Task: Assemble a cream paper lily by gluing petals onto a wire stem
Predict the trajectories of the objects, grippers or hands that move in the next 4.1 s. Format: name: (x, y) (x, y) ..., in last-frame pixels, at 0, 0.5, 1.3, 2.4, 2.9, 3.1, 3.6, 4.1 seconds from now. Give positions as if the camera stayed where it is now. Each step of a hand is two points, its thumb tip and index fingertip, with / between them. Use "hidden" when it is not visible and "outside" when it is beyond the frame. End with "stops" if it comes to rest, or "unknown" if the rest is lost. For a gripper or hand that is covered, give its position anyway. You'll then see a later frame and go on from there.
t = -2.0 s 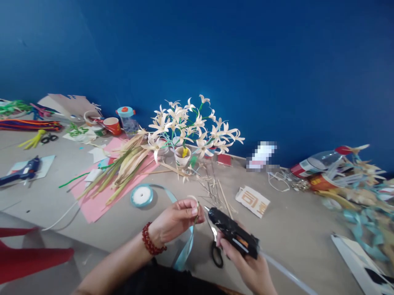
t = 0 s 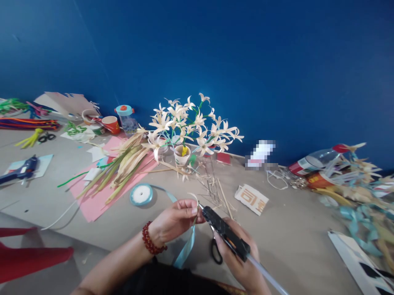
black hot glue gun: (226, 233) (226, 235) (261, 208) (256, 213) stops
wire stem with cream lily head: (197, 212) (197, 212) (187, 207) hidden (167, 191) (178, 198) (198, 215) (200, 214)
cream paper petal: hidden hidden hidden (201, 179) (202, 178) (204, 196) (206, 217) (209, 223)
left hand: (199, 210)/(196, 214) (200, 211)/(196, 214) (188, 205)/(186, 210) unknown
right hand: (218, 234)/(216, 237) (218, 236)/(216, 236) (256, 214)/(260, 212) (207, 182)/(205, 183) (203, 181)/(204, 184) (206, 195)/(210, 199) (213, 219)/(214, 217) (210, 219)/(206, 219)

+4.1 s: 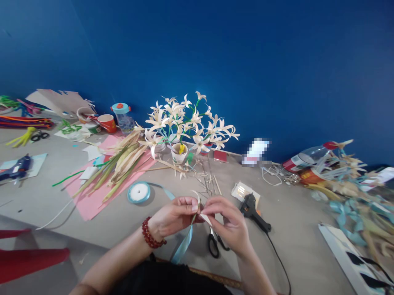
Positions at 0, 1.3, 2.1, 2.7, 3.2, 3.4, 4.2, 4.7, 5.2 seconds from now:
wire stem with cream lily head: (197, 209) (200, 210) (200, 210) (200, 210) (197, 208) (198, 208) (193, 202) (188, 197) (132, 181)
cream paper petal: (206, 218) (205, 204) (208, 203) (208, 203) (205, 200) (206, 201) (200, 196) (195, 189) (139, 172)
left hand: (200, 207)/(197, 211) (201, 211)/(202, 214) (201, 210)/(201, 213) (202, 210)/(200, 213) (199, 206)/(198, 207) (199, 206)/(199, 207) (194, 203)/(192, 203) (190, 198)/(188, 200) (136, 183)/(131, 184)
right hand: (207, 214)/(203, 214) (207, 203)/(208, 205) (206, 205)/(207, 203) (206, 205)/(207, 202) (210, 211)/(209, 208) (205, 215)/(202, 211) (211, 208)/(213, 204) (226, 212)/(223, 199) (229, 211)/(228, 218)

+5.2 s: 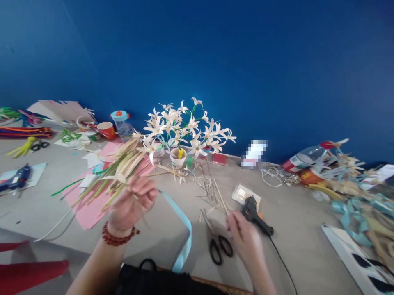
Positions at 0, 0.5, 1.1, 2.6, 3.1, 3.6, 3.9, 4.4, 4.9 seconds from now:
black hot glue gun: (252, 211) (252, 211) (252, 211) (252, 211) (252, 211) (251, 212) (252, 211) (275, 209) (262, 228)
wire stem with cream lily head: (130, 188) (186, 217) (193, 211) (194, 209) (192, 208) (184, 203) (184, 202) (189, 204) (194, 203)
cream paper petal: (137, 179) (193, 212) (199, 203) (192, 197) (194, 195) (186, 190) (186, 191) (192, 193) (197, 191)
left hand: (133, 190)/(129, 192) (184, 215)/(186, 216) (194, 210)/(194, 212) (196, 209)/(200, 210) (191, 207)/(192, 209) (183, 202)/(184, 205) (184, 202)/(184, 205) (189, 205)/(189, 208) (194, 202)/(193, 206)
right hand: (229, 215)/(229, 222) (200, 226)/(198, 212) (196, 217)/(193, 218) (197, 215)/(198, 219) (199, 219)/(197, 217) (258, 222)/(258, 211) (254, 219)/(255, 211) (276, 213)/(267, 209) (248, 231)/(238, 228)

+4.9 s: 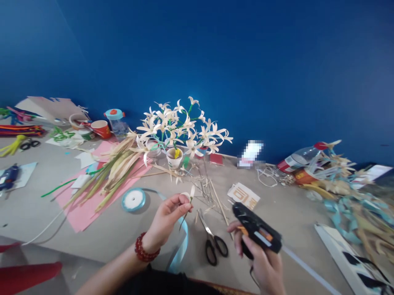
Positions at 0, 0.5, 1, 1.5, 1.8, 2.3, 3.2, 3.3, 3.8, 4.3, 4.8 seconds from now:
black hot glue gun: (257, 229) (214, 230) (211, 229) (212, 232) (212, 232) (215, 230) (238, 212) stops
wire stem with cream lily head: (190, 204) (191, 205) (189, 205) (189, 206) (189, 206) (189, 207) (154, 191) (153, 190) (153, 192) (180, 200) (189, 207)
cream paper petal: (193, 192) (193, 192) (193, 192) (192, 193) (192, 193) (192, 194) (154, 178) (153, 178) (153, 181) (183, 188) (193, 193)
cream paper petal: hidden hidden hidden hidden hidden hidden hidden hidden (195, 176) (200, 199) (197, 216)
left hand: (190, 203)/(188, 207) (191, 206)/(190, 210) (190, 206)/(190, 211) (190, 207)/(189, 212) (190, 206)/(189, 211) (189, 207)/(186, 211) (153, 192)/(154, 195) (152, 192)/(152, 196) (152, 194)/(152, 197) (180, 200)/(180, 202) (190, 207)/(188, 209)
right hand: (243, 232)/(233, 229) (208, 233)/(204, 235) (206, 233)/(205, 237) (206, 234)/(206, 239) (206, 235)/(206, 241) (211, 231)/(210, 231) (241, 209)/(242, 208) (224, 201)/(222, 201) (197, 179)/(196, 179) (202, 202)/(204, 203) (205, 211)/(201, 208)

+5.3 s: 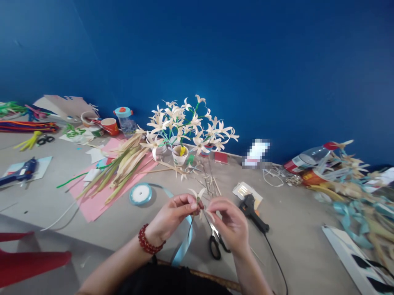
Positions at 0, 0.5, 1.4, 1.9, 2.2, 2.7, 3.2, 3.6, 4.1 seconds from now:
wire stem with cream lily head: (197, 204) (198, 206) (199, 206) (199, 206) (199, 206) (198, 204) (188, 200) (155, 184) (177, 191)
cream paper petal: (201, 193) (203, 194) (203, 194) (203, 194) (203, 194) (202, 193) (192, 190) (157, 173) (181, 180)
cream paper petal: (204, 211) (206, 213) (206, 211) (206, 210) (205, 211) (200, 211) (189, 206) (154, 187) (174, 186)
left hand: (198, 205)/(196, 208) (200, 206)/(198, 210) (200, 207)/(198, 211) (199, 207)/(197, 210) (199, 206)/(197, 211) (199, 205)/(198, 210) (188, 200)/(191, 205) (157, 185)/(157, 187) (177, 194)/(176, 198)
right hand: (210, 211)/(208, 211) (206, 203)/(207, 206) (205, 202)/(207, 206) (206, 205)/(205, 201) (205, 205)/(205, 201) (209, 212)/(211, 203) (213, 211)/(207, 214) (263, 212)/(257, 208) (231, 211)/(229, 212)

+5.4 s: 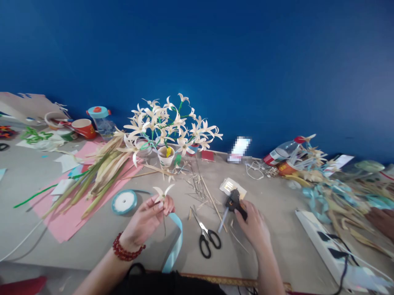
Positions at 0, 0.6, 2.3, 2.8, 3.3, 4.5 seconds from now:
black hot glue gun: (235, 202) (242, 197) (208, 225) hidden hidden (213, 222)
wire stem with cream lily head: (163, 202) (166, 202) (180, 207) stops
cream paper petal: (169, 189) (172, 191) (186, 195) stops
cream paper petal: (158, 192) (161, 192) (177, 194) stops
left hand: (165, 202)/(163, 211) (168, 204)/(166, 213) (182, 209)/(180, 217) (182, 209)/(180, 217) (182, 209)/(179, 218) (180, 210)/(178, 220)
right hand: (239, 209)/(239, 202) (244, 206)/(242, 199) (202, 232)/(199, 233) unknown

